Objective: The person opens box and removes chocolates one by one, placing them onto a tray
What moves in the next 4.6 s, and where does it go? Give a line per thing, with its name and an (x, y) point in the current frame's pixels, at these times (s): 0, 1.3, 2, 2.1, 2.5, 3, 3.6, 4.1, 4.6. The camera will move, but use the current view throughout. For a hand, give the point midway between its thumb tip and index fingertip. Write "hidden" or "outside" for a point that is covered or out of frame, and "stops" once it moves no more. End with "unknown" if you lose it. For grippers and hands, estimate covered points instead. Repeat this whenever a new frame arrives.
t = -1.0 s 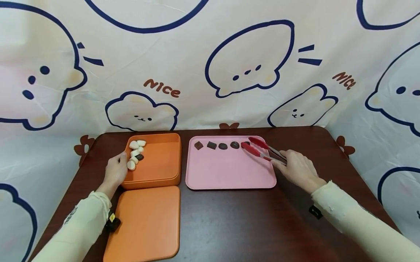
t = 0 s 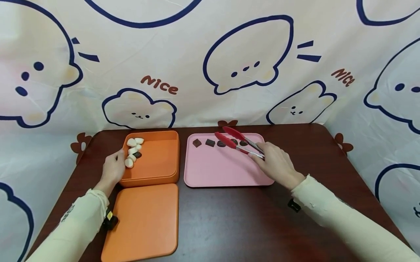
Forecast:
red-tipped metal tongs: (247, 146) (186, 153) (173, 156) (172, 156) (170, 154) (164, 156) (162, 153) (162, 151) (165, 150)
right hand: (247, 152) (190, 157) (174, 161) (173, 161) (171, 161) (164, 161) (163, 157) (164, 154) (170, 154)

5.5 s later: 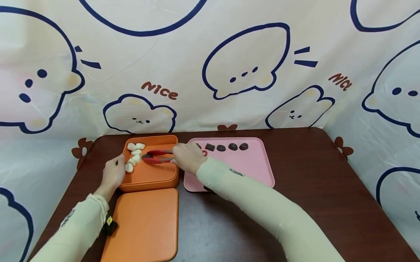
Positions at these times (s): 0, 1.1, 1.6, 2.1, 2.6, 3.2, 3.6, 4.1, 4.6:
red-tipped metal tongs: (169, 156) (196, 153) (216, 153) (232, 155) (247, 156) (260, 155) (270, 153) (278, 156) (278, 157)
oval dark chocolate: (146, 156) (166, 144) (186, 143) (202, 143) (217, 144) (234, 142) (245, 140) (254, 143) (253, 146)
right hand: (171, 160) (197, 156) (218, 157) (234, 159) (248, 161) (264, 161) (274, 159) (279, 160) (279, 161)

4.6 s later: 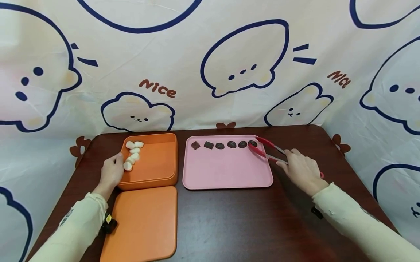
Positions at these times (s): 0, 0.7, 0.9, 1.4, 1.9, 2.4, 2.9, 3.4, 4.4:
red-tipped metal tongs: (277, 155) (276, 149) (270, 150) (255, 153) (237, 153) (220, 154) (206, 156) (189, 159) (165, 167)
right hand: (278, 159) (276, 155) (272, 154) (257, 157) (240, 156) (223, 158) (208, 160) (192, 165) (167, 172)

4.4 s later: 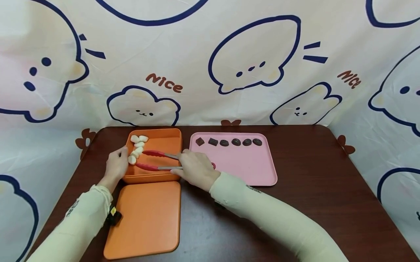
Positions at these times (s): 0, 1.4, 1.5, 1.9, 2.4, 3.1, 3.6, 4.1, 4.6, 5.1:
red-tipped metal tongs: (169, 162) (158, 160) (158, 160) (164, 160) (182, 156) (209, 160) (227, 161) (225, 164) (226, 161) (226, 155)
oval white chocolate: (132, 159) (134, 159) (134, 158) (135, 156) (151, 147) (176, 148) (198, 150) (198, 152) stops
right hand: (172, 168) (159, 166) (160, 165) (166, 164) (185, 163) (213, 170) (228, 169) (225, 168) (228, 168) (227, 162)

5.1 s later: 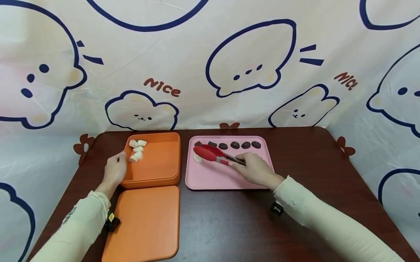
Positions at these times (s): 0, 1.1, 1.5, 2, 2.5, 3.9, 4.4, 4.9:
red-tipped metal tongs: (224, 158) (194, 155) (182, 159) (172, 162) (163, 160) (160, 162) (165, 159) (170, 160)
white chocolate piece: (133, 159) (133, 159) (133, 159) (133, 159) (133, 159) (135, 160) (137, 156) (141, 154)
right hand: (226, 165) (198, 159) (187, 162) (176, 166) (165, 167) (161, 167) (168, 165) (172, 164)

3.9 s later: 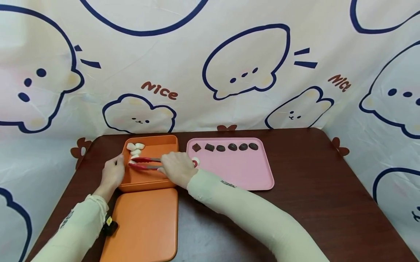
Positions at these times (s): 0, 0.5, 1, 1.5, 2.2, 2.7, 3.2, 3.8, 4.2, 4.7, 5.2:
red-tipped metal tongs: (157, 164) (163, 161) (168, 162) (173, 162) (180, 162) (189, 161) (203, 159) (225, 161) (234, 163) (236, 164) (236, 166)
white chocolate piece: (133, 162) (135, 158) (139, 156) (144, 155) (150, 155) (159, 153) (173, 150) (195, 150) (205, 152) (208, 156) (208, 160)
right hand: (159, 169) (166, 168) (170, 166) (176, 166) (183, 167) (194, 168) (207, 167) (227, 167) (234, 166) (237, 169) (236, 169)

